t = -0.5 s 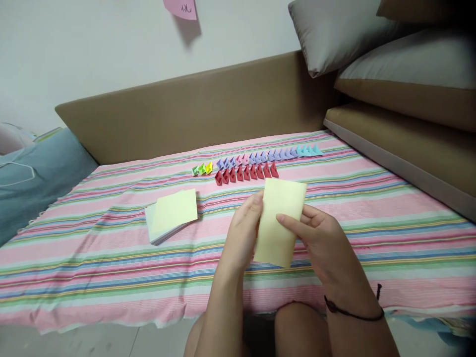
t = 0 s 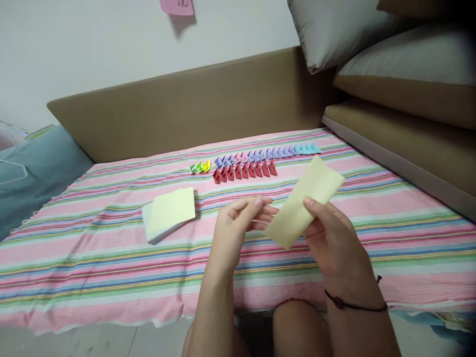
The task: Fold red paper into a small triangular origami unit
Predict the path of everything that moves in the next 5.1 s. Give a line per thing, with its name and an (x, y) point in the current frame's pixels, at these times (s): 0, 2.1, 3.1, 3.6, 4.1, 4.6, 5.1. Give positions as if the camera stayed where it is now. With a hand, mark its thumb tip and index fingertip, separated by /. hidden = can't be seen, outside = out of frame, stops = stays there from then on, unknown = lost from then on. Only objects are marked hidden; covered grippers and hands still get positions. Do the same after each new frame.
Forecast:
pale yellow folded paper sheet: (304, 202) (420, 248) (337, 198) (301, 222) (289, 221) (286, 213) (283, 218)
left hand: (267, 199)/(274, 204) (405, 324)/outside (305, 220)/(290, 210) (294, 223)/(287, 226) (282, 218)/(280, 221) (275, 217)/(273, 218) (273, 216)/(271, 219)
right hand: (307, 198)/(303, 192) (388, 199)/(352, 157) (350, 189)/(344, 169) (301, 211)/(303, 190) (290, 216)/(291, 193) (299, 212)/(301, 186) (299, 212)/(300, 191)

